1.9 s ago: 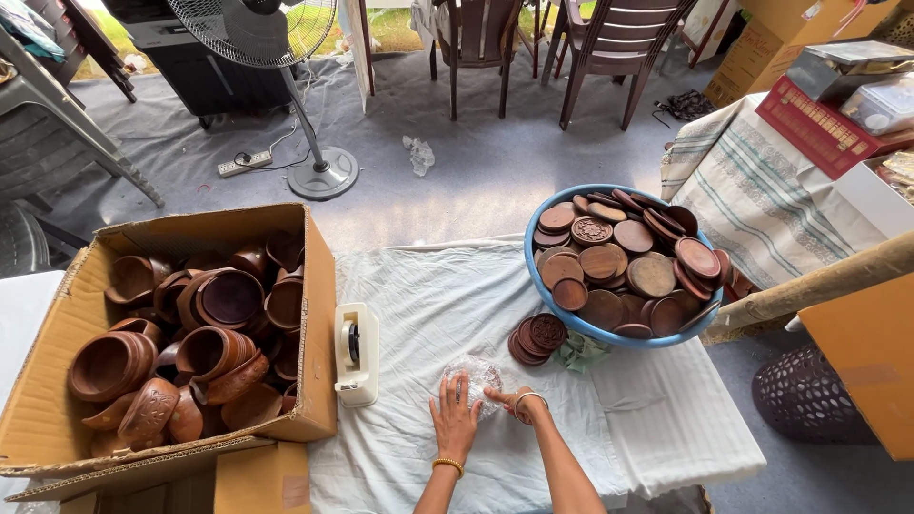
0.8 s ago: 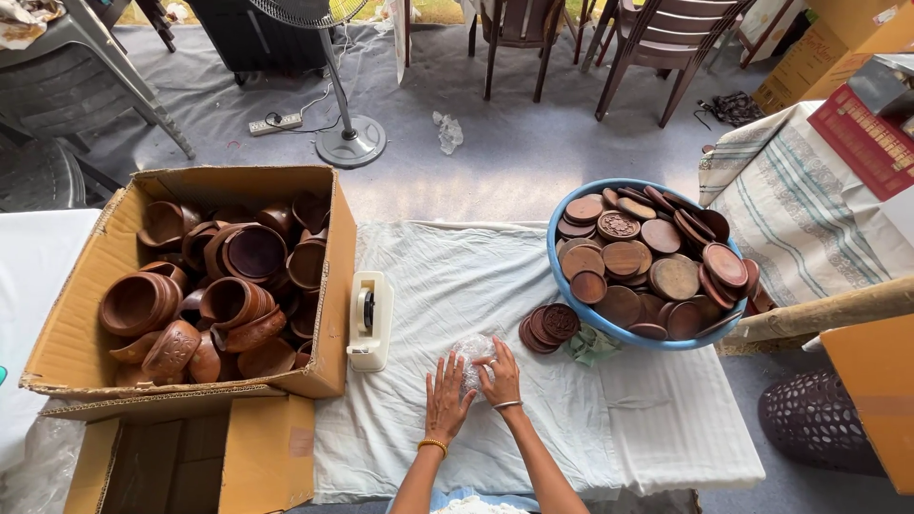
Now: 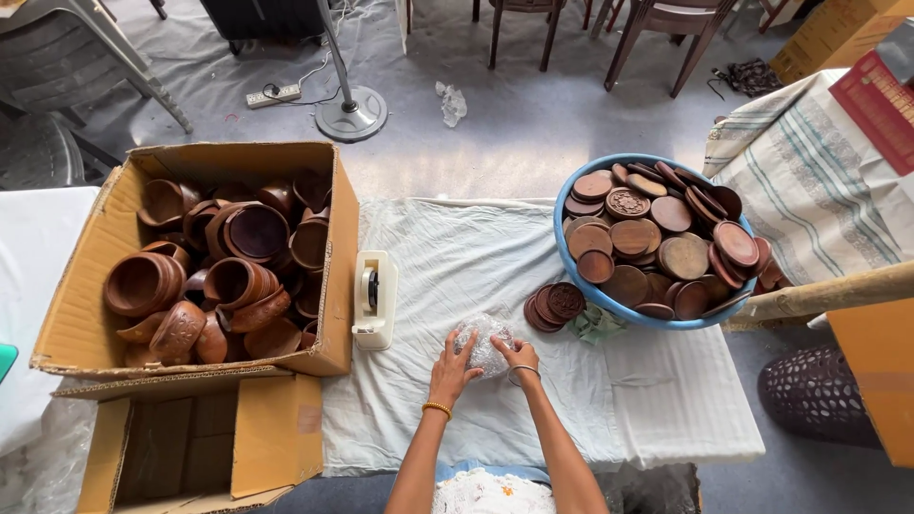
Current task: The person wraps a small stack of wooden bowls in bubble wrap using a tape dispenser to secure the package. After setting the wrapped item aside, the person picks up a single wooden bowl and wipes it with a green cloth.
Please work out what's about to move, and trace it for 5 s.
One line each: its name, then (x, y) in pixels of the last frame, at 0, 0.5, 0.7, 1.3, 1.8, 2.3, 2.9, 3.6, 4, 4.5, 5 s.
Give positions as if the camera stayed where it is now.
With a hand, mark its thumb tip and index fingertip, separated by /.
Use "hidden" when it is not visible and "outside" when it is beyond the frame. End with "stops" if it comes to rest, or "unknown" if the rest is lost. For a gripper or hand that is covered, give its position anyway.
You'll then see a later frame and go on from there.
bubble-wrapped wooden bowl package: (481, 347) (487, 350) (485, 349) (485, 345) (480, 339) (480, 345) (520, 275) (539, 221) (541, 214) (530, 219) (530, 219)
left hand: (483, 372)/(476, 329) (481, 378)/(473, 336) (477, 380)/(465, 339) (470, 346)/(477, 348) (471, 346)/(472, 346) (468, 346)/(473, 346) (476, 353)/(482, 354) (475, 355)/(479, 358) (473, 351)/(478, 355) (477, 353)/(481, 356) (361, 284)/(356, 274)
right hand: (491, 339)/(509, 344) (489, 342)/(508, 343) (481, 350)/(513, 336) (479, 374)/(472, 353) (468, 358)/(484, 320) (500, 345)/(501, 349) (532, 272)/(532, 287) (524, 220)/(535, 225) (522, 228)/(542, 213) (490, 312)/(495, 284) (497, 368)/(500, 345)

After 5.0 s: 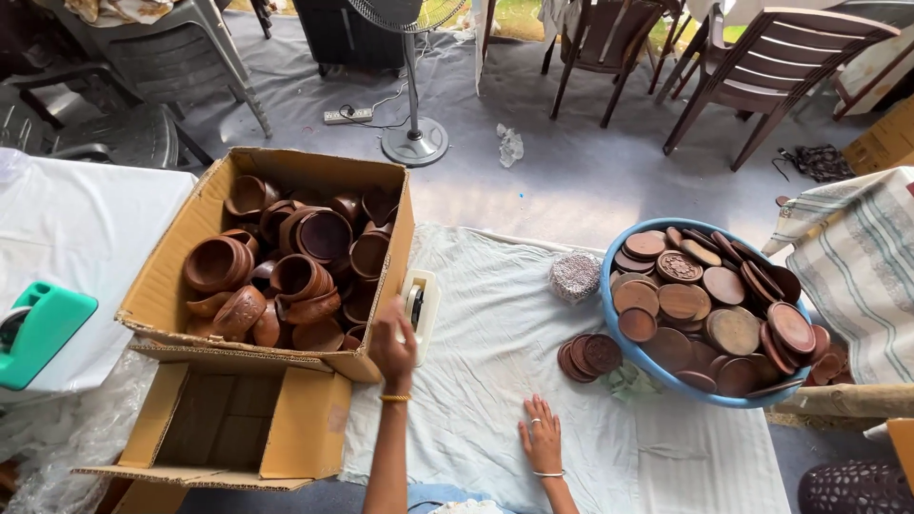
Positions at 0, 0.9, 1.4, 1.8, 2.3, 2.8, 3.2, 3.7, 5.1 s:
small carved wooden bowl: (368, 256) (368, 256) (364, 265) (365, 278) (363, 276) (373, 251) (490, 369) (513, 372) (503, 375)
green cloth: (633, 383) (633, 383) (633, 383) (633, 383) (633, 383) (633, 383) (633, 383) (622, 380) (503, 346)
left hand: (402, 313)/(399, 302) (358, 286)/(369, 264) (362, 285)/(365, 284) (360, 283)/(360, 285) (373, 267)/(358, 265) (373, 267)/(374, 265) (471, 343)/(485, 353) (516, 364)/(514, 362) (508, 389)/(509, 378)
right hand: (521, 422)/(527, 398) (521, 425)/(528, 399) (521, 422)/(527, 398) (521, 423)/(527, 399) (522, 422)/(528, 400) (540, 418)/(542, 403) (609, 380)/(627, 361) (613, 387)/(624, 384) (502, 344)/(504, 341)

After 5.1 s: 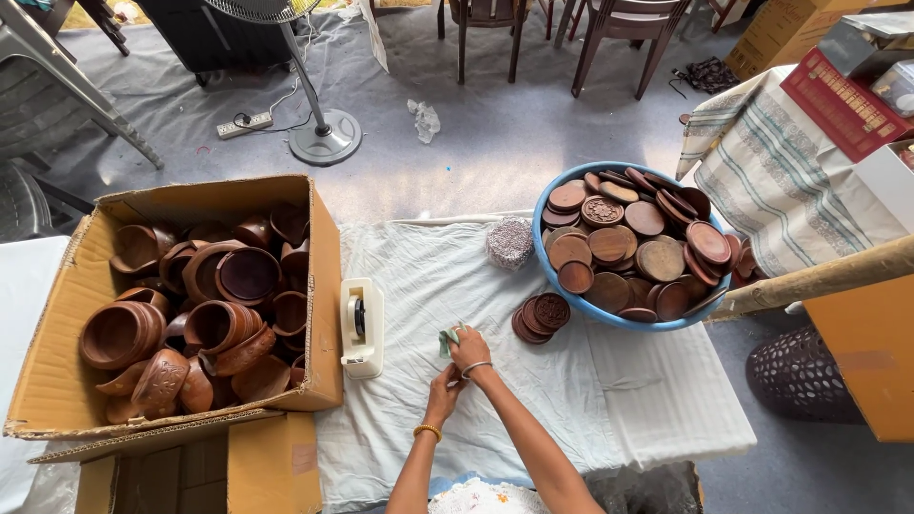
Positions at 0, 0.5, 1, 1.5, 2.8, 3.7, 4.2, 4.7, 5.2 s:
green cloth: (450, 340) (460, 340) (448, 363) (458, 347) (454, 357) (455, 349) (464, 347) (446, 354) (472, 345)
left hand: (467, 379)/(465, 368) (489, 389)/(480, 368) (478, 369)/(462, 349) (476, 373)/(472, 368) (469, 374)/(464, 369) (475, 368)/(466, 359) (470, 383)/(473, 365) (473, 360)/(467, 341) (470, 379)/(468, 370)
right hand: (450, 337)/(451, 332) (461, 332)/(469, 337) (449, 363)/(434, 344) (459, 331)/(466, 332) (464, 346)/(459, 322) (460, 340)/(460, 328) (463, 334)/(475, 340) (451, 355)/(447, 341) (466, 334)/(467, 336)

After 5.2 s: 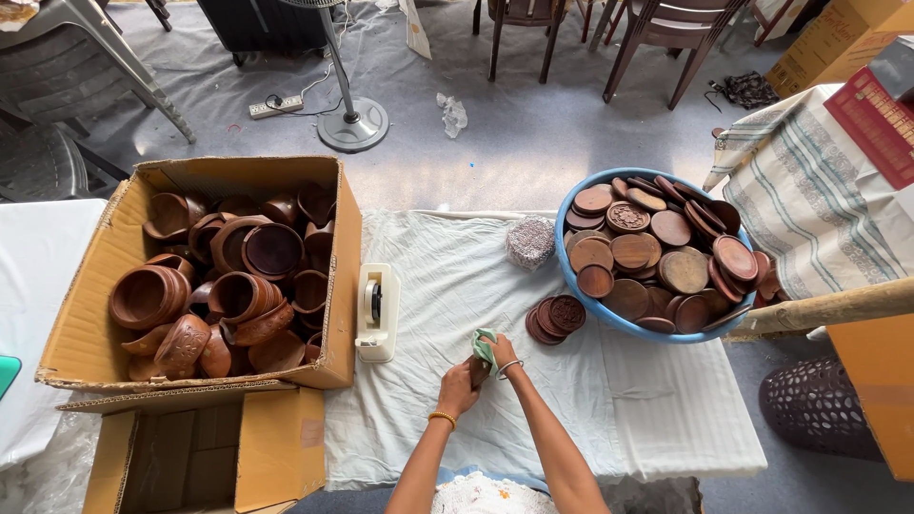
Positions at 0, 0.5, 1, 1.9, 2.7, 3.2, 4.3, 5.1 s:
green cloth: (484, 347) (465, 357) (483, 346) (488, 343) (477, 343) (497, 337) (484, 326) (478, 337)
right hand: (479, 336)/(480, 338) (470, 356)/(467, 341) (485, 333)/(487, 337) (488, 332)/(484, 339) (478, 331)/(478, 336) (498, 343)/(518, 316) (490, 335)/(483, 311) (476, 333)/(474, 324)

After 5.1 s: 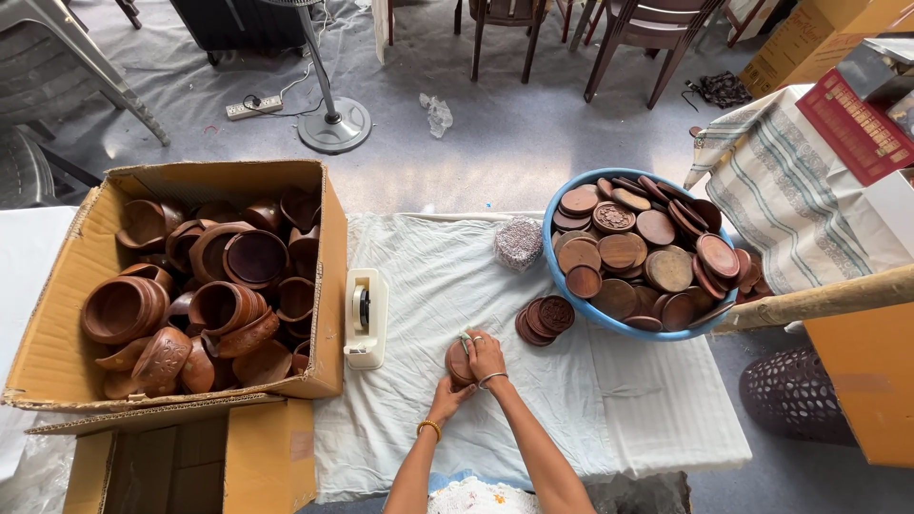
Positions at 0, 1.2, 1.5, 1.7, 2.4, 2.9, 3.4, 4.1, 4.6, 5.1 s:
small carved wooden bowl: (464, 361) (465, 350) (464, 345) stops
green cloth: (468, 344) (472, 348) (448, 345) (452, 336) (461, 354) (475, 339) (461, 336) (463, 327) (450, 338) (475, 344)
left hand: (477, 383)/(473, 377) (465, 370)/(465, 363) (448, 364)/(450, 354) (456, 365)/(454, 352) stops
right hand: (467, 341)/(465, 331) (467, 365)/(461, 342) (435, 364)/(428, 351) (435, 353)/(431, 337) (447, 372)/(443, 347) (463, 339)/(466, 321) (445, 340)/(443, 324) (450, 336)/(448, 318) (437, 357)/(427, 340) (468, 350)/(474, 327)

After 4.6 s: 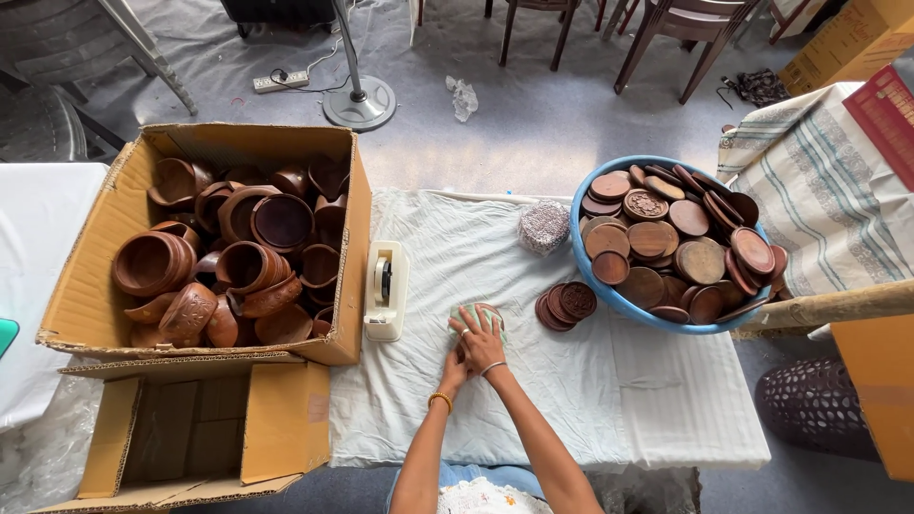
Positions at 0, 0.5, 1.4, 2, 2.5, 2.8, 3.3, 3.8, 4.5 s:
green cloth: (473, 318) (497, 325) (481, 305) (493, 323) (485, 313) (481, 337) (502, 318) (485, 335) (507, 333)
left hand: (473, 345)/(473, 336) (476, 347)/(477, 339) (476, 341)/(476, 335) (480, 344)/(480, 336) (478, 346)/(478, 337) (478, 350)/(484, 346) (487, 348)/(490, 343) (484, 353)/(488, 354) (488, 352)/(490, 344)
right hand: (459, 336)/(450, 319) (489, 331)/(497, 309) (462, 308)/(462, 299) (485, 335)/(485, 311) (458, 323)/(458, 311) (468, 353)/(462, 333) (487, 322)/(491, 302) (471, 353)/(461, 336) (489, 343)/(501, 319)

